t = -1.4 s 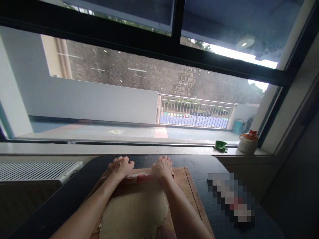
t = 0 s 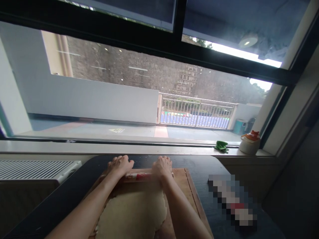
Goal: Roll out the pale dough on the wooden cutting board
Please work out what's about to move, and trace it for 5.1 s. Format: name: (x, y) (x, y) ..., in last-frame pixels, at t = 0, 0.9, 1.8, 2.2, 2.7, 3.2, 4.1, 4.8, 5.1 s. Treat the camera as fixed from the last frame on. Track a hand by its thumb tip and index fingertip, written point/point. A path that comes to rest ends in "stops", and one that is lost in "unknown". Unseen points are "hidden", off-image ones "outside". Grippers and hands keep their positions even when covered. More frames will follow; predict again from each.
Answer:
left hand: (131, 161)/(129, 162) (130, 166)/(126, 166) (128, 167)/(125, 170) (130, 164)/(127, 165) (131, 165)/(127, 165) (130, 166)/(125, 164) (129, 167)/(126, 166) (132, 162)/(129, 161) (130, 166)/(127, 166)
right hand: (158, 162)/(158, 163) (157, 167)/(158, 168) (156, 168)/(158, 170) (156, 166)/(158, 167) (157, 166)/(159, 167) (156, 167)/(158, 168) (157, 168)/(158, 170) (157, 164)/(159, 164) (157, 168)/(159, 168)

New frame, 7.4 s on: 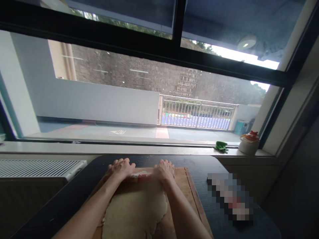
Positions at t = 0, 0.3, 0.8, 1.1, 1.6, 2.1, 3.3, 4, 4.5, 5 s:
left hand: (133, 164)/(130, 164) (132, 167)/(128, 168) (142, 161)/(138, 161) (141, 163)/(138, 163) (140, 166)/(136, 170) (142, 160)/(139, 162) (142, 160)/(139, 159) (139, 165)/(137, 169) (142, 160)/(139, 160) (141, 163)/(137, 164)

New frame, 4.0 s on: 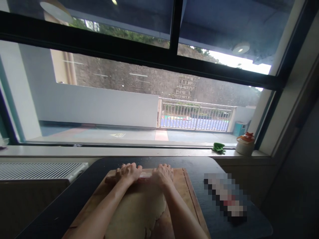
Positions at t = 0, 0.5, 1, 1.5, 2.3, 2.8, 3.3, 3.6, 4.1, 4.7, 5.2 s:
left hand: (139, 166)/(136, 171) (141, 161)/(138, 162) (141, 164)/(137, 166) (141, 164)/(137, 165) (140, 166)/(136, 168) (141, 163)/(138, 163) (141, 163)/(138, 165) (140, 166)/(136, 169) (141, 163)/(138, 166) (141, 163)/(138, 166) (139, 166)/(136, 170)

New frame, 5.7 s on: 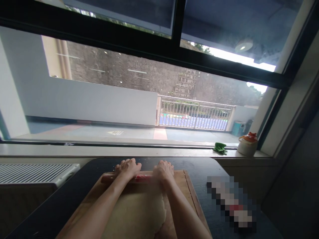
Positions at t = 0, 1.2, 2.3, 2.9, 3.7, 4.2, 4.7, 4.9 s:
left hand: (138, 163)/(136, 165) (139, 163)/(136, 165) (139, 165)/(135, 168) (139, 165)/(135, 169) (139, 164)/(136, 168) (139, 164)/(136, 167) (137, 167)/(133, 173) (137, 167)/(134, 172)

